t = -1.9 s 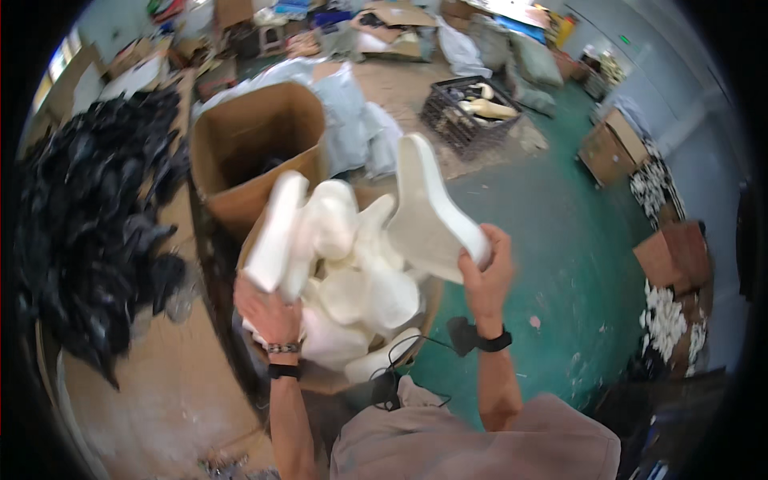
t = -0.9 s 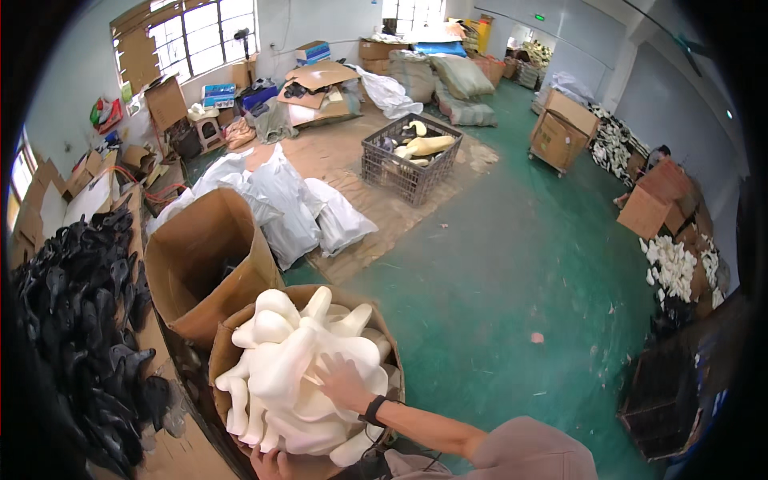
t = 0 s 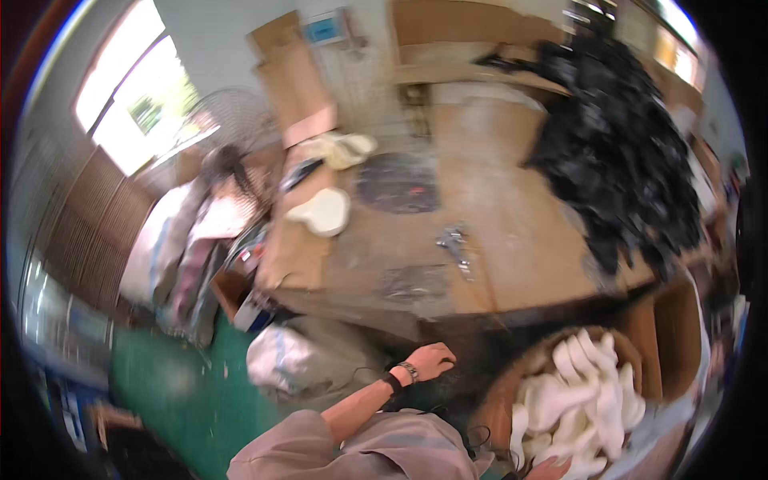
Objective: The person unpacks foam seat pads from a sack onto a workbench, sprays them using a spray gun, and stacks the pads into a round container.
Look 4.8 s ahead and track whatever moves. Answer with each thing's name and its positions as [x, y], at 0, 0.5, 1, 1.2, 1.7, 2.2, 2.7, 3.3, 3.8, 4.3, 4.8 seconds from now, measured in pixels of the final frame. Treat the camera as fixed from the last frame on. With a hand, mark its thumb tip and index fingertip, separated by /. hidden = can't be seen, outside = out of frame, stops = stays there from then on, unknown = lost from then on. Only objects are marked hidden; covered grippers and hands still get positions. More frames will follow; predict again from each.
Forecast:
woven sack with blue stripe: [306, 360] [306, 360] [306, 360] [306, 360] [306, 360] [306, 360] [306, 360] [306, 360] [306, 360] [289, 343] [307, 364]
left hand: [455, 367]/[457, 362] [348, 400]/[349, 401] outside outside outside outside [278, 457]/[283, 458] [255, 400]/[260, 402] [271, 403]/[277, 403] [253, 328]/[253, 325] [291, 358]/[290, 351]
right hand: [559, 459]/[572, 457] [473, 389]/[479, 375] [429, 407]/[429, 396] [444, 422]/[443, 411] [403, 422]/[406, 411] [385, 414]/[390, 406] [344, 385]/[349, 379] [359, 411]/[368, 407] [313, 383]/[324, 397] [265, 306]/[270, 304] [263, 393]/[267, 396]

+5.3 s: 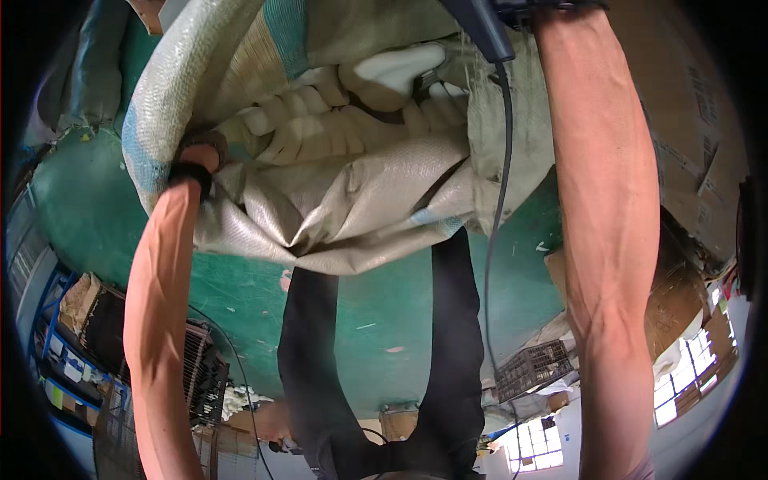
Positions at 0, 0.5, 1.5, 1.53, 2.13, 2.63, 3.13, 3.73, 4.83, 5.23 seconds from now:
woven sack with blue stripe: [336, 132] [370, 129] [369, 131] [352, 135] [385, 131] stops
stack of white foam seat pads: [348, 102] [348, 86] [348, 75] [331, 80] [351, 78] [428, 270] hidden hidden hidden hidden
left hand: [230, 158]/[225, 156] [258, 82]/[242, 72] [291, 75]/[288, 65] [290, 73]/[284, 62] [316, 111]/[302, 70] [330, 242]/[301, 190] outside outside unknown
right hand: outside [399, 104]/[407, 92] [380, 28]/[390, 18] [373, 30]/[382, 23] [367, 88]/[393, 67] [455, 249]/[517, 238] unknown

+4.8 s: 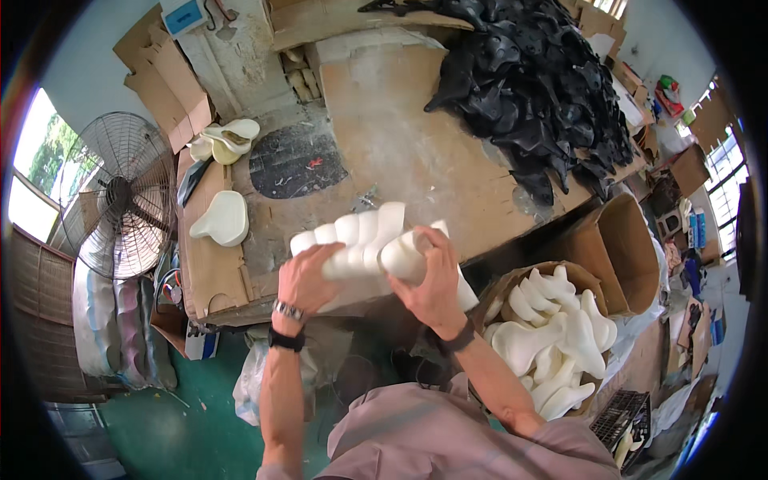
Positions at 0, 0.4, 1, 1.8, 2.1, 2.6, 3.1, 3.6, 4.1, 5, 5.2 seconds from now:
metal spray gun: [364, 202] [364, 202] [364, 202] [364, 202] [364, 202] [364, 202] [364, 202] [348, 231] [360, 253] [546, 286] [541, 305]
stack of white foam seat pads: [378, 246] [369, 230] [367, 223] [387, 127] [370, 130] [376, 141] [387, 139] [380, 144] stops
left hand: [345, 284]/[341, 250] [353, 244]/[344, 219] [350, 238]/[346, 214] [371, 92]/[383, 71] [343, 201]/[337, 186] [374, 220]/[358, 204] [367, 226]/[350, 214] [355, 245]/[337, 238] [357, 241]/[341, 238] [387, 261]/[383, 246] [383, 217]/[372, 200]
right hand: [393, 277]/[415, 252] [404, 244]/[414, 209] [402, 235]/[392, 205] [389, 134]/[408, 118] [374, 140]/[392, 128] [394, 149]/[409, 134] [404, 145]/[414, 129] [392, 160]/[411, 136] [376, 262]/[369, 230] [535, 315]/[543, 283] [533, 335]/[541, 289]

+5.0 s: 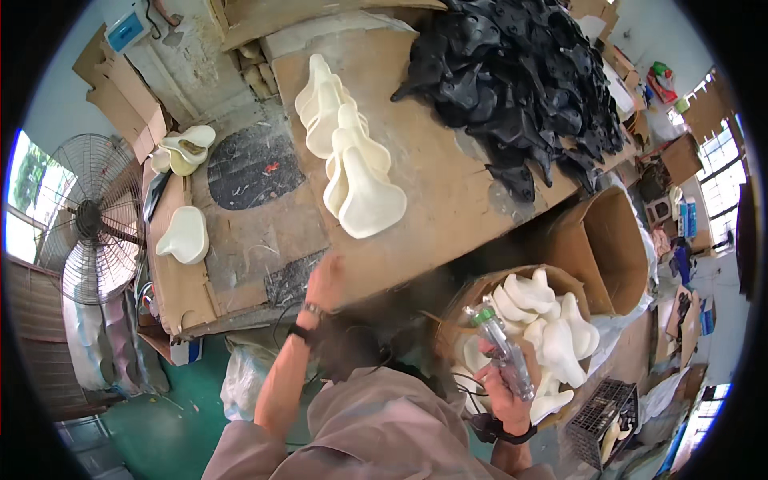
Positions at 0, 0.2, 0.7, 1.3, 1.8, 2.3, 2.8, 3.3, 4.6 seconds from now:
metal spray gun: [502, 348] [496, 368] [451, 364] [447, 341] [451, 356] [435, 321] [432, 307] [445, 302] [592, 425]
stack of white foam seat pads: [346, 150] [346, 150] [341, 146] [339, 145] [335, 140] [336, 134] [336, 134] [355, 153] [492, 337]
left hand: [348, 278]/[343, 261] [345, 227]/[333, 209] [328, 201]/[323, 185] [331, 202]/[325, 187] [322, 176]/[315, 163] [288, 246]/[283, 233] [317, 237]/[312, 221] [340, 206]/[341, 187] [451, 344]/[464, 329]
right hand: [491, 368]/[504, 333] [487, 385]/[500, 339] [455, 392]/[463, 352] [453, 371]/[472, 329] [458, 383]/[471, 340] [442, 363]/[454, 321] [443, 349]/[454, 308] [446, 346]/[469, 309] [489, 419]/[533, 388]

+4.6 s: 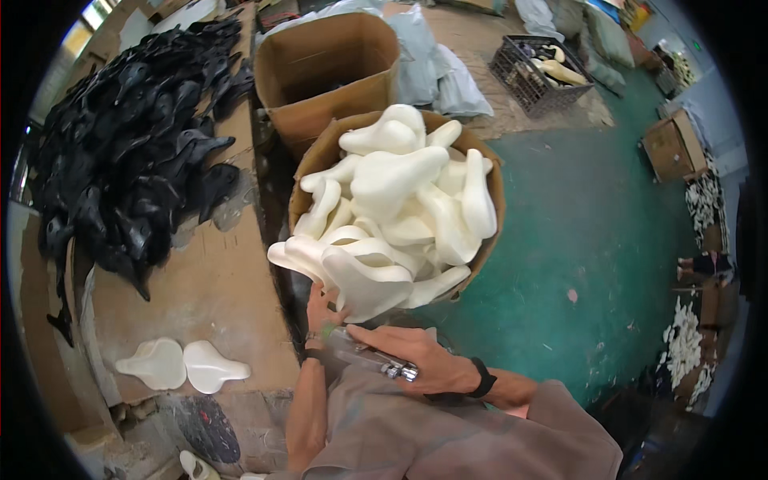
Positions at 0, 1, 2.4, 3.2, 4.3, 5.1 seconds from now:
metal spray gun: [370, 355] [402, 326] [293, 373] [239, 405] [212, 405] [199, 399]
stack of white foam seat pads: [348, 270] [405, 206] stops
white foam seat pad: hidden [333, 259] [201, 369] [174, 354] [229, 414] [201, 399]
left hand: [352, 309]/[340, 291] [338, 253]/[320, 242] [242, 354]/[220, 364] [178, 376]/[171, 373] [240, 428]/[240, 432] [225, 405]/[220, 406]
right hand: [389, 367]/[352, 325] [422, 343]/[389, 296] [305, 382]/[275, 360] [256, 410]/[220, 396] [222, 414]/[199, 391] [208, 407]/[187, 386]

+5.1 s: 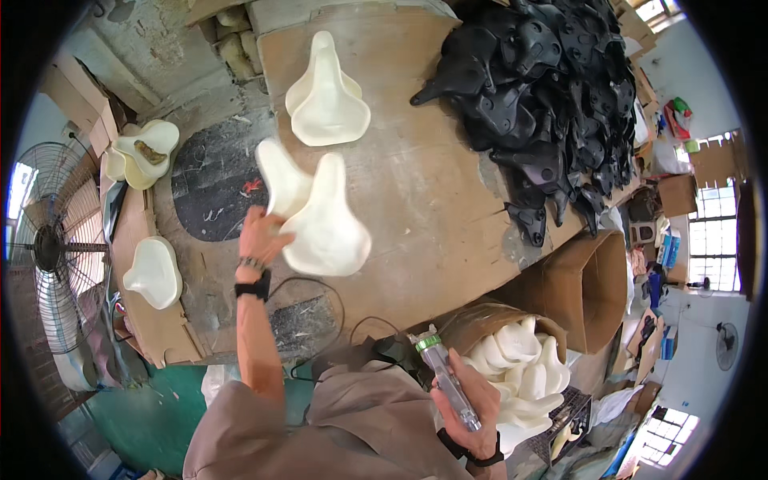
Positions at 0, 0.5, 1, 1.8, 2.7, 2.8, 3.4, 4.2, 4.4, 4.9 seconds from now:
metal spray gun: [445, 378] [469, 367] [448, 385] [482, 462] [493, 476] [492, 475] outside [462, 462] [457, 441] [467, 403]
white foam seat pad: [288, 192] [300, 158] [322, 127] [529, 345] [567, 424] [568, 428] [520, 432] [534, 381] stops
left hand: [290, 238]/[281, 222] [288, 208]/[285, 186] [282, 155]/[285, 137] [518, 342]/[518, 339] [581, 419]/[580, 408] [580, 424]/[579, 414] [528, 432]/[538, 418] [374, 308]/[372, 294] [329, 308]/[326, 296] [317, 273]/[315, 262]
right hand: [435, 390]/[454, 351] [452, 379]/[475, 343] [429, 416]/[472, 365] [459, 474]/[503, 453] outside/[512, 474] outside/[510, 475] outside [454, 471]/[476, 450] [447, 452]/[469, 426] [447, 411]/[478, 376]

